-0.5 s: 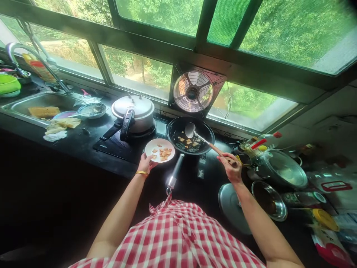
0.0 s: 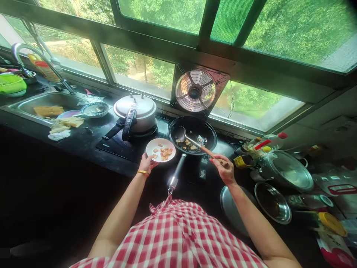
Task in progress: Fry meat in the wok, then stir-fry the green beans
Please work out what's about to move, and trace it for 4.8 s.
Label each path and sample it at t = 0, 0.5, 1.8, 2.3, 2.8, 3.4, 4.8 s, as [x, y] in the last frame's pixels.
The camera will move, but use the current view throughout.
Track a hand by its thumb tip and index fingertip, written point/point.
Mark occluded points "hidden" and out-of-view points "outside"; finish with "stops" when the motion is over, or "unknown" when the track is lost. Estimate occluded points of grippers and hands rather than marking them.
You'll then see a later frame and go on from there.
metal spatula with wooden handle: [201, 147] [200, 155] [209, 139] [207, 143] [206, 148] [202, 155] [210, 150]
right hand: [213, 159]/[214, 157] [214, 173]/[213, 170] [217, 151]/[218, 150] [220, 152]/[221, 150] [219, 162]/[220, 159] [215, 171]/[216, 168] [221, 166]/[221, 165]

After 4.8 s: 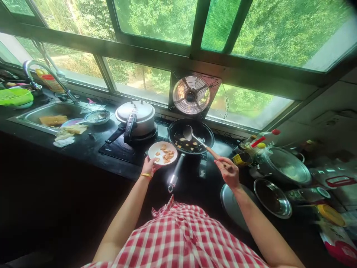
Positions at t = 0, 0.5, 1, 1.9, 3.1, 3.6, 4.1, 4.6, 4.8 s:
metal spatula with wooden handle: [206, 147] [202, 144] [199, 140] [213, 152] [204, 155] [199, 159] [205, 146] [195, 146] [195, 147]
right hand: [217, 162]/[217, 161] [211, 156]/[212, 155] [208, 154]/[206, 152] [229, 169]/[227, 165] [222, 175]/[222, 172] [225, 184]/[222, 180] [219, 163]/[219, 160] [206, 157]/[206, 157] [206, 161]/[206, 159]

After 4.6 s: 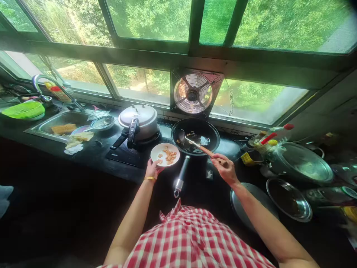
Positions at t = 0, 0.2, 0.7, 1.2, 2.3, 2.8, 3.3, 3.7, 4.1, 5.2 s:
metal spatula with wooden handle: [200, 147] [199, 149] [208, 154] [218, 142] [216, 142] [208, 145] [205, 150] [209, 153] [199, 160] [213, 150]
right hand: [212, 159]/[212, 159] [212, 164]/[212, 161] [229, 175]/[230, 170] [233, 155]/[235, 153] [229, 147]/[231, 146] [225, 151]/[226, 150] [222, 157]/[223, 156] [231, 167]/[231, 164] [223, 180]/[222, 175] [229, 160]/[231, 158]

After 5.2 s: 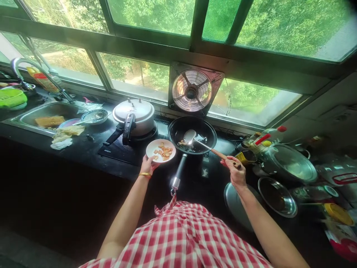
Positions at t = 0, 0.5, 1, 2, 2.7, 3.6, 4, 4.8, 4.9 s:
metal spatula with wooden handle: [211, 150] [205, 154] [203, 155] [200, 147] [201, 153] [222, 152] [223, 153] [220, 156] [219, 157]
right hand: [226, 160]/[228, 157] [220, 166]/[221, 162] [220, 174]/[220, 169] [213, 160]/[213, 157] [217, 171]/[217, 168] [235, 168]/[236, 166] [235, 169]/[236, 167] [233, 173]/[234, 170] [233, 174]/[234, 171]

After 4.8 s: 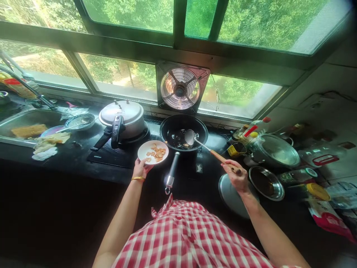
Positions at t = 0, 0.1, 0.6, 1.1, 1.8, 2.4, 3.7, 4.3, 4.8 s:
small white dish of fried meat: [153, 152] [153, 152] [153, 153] [153, 152] [152, 152] [182, 184] [218, 160] stops
metal spatula with wooden handle: [210, 151] [209, 151] [204, 156] [195, 153] [195, 153] [220, 151] [216, 152] [187, 159] [184, 142]
left hand: [147, 159]/[143, 155] [147, 159]/[142, 155] [147, 161]/[142, 156] [147, 159]/[142, 155] [146, 159]/[142, 155] [172, 188]/[169, 185] [165, 175]/[175, 175] [184, 175]/[185, 175] [187, 177]/[184, 184]
right hand: [223, 165]/[225, 163] [223, 166]/[224, 164] [221, 173]/[221, 170] [211, 170]/[211, 167] [215, 174]/[217, 169] [238, 174]/[239, 171] [228, 183]/[225, 181] [198, 190]/[197, 187] [184, 168]/[181, 172]

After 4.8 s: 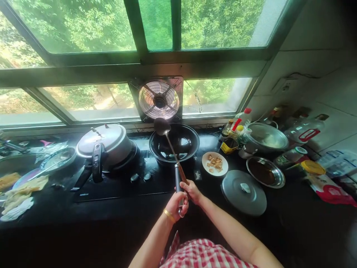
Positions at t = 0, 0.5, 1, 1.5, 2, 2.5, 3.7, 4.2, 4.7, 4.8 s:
metal spatula with wooden handle: [174, 154] [173, 146] [219, 118] [335, 98] outside outside [351, 106] stops
black wok with long handle: [174, 144] [174, 140] [204, 120] [263, 110] [285, 116] [289, 116] [280, 115] [278, 114] [285, 114] [284, 115]
left hand: [185, 192]/[184, 201] [185, 193]/[184, 205] [223, 188]/[225, 207] [350, 180]/[354, 200] outside outside unknown
right hand: [180, 183]/[179, 187] [179, 181]/[176, 186] [226, 174]/[220, 178] [350, 163]/[321, 170] outside/[355, 171] outside outside/[350, 152] outside/[343, 148] stops

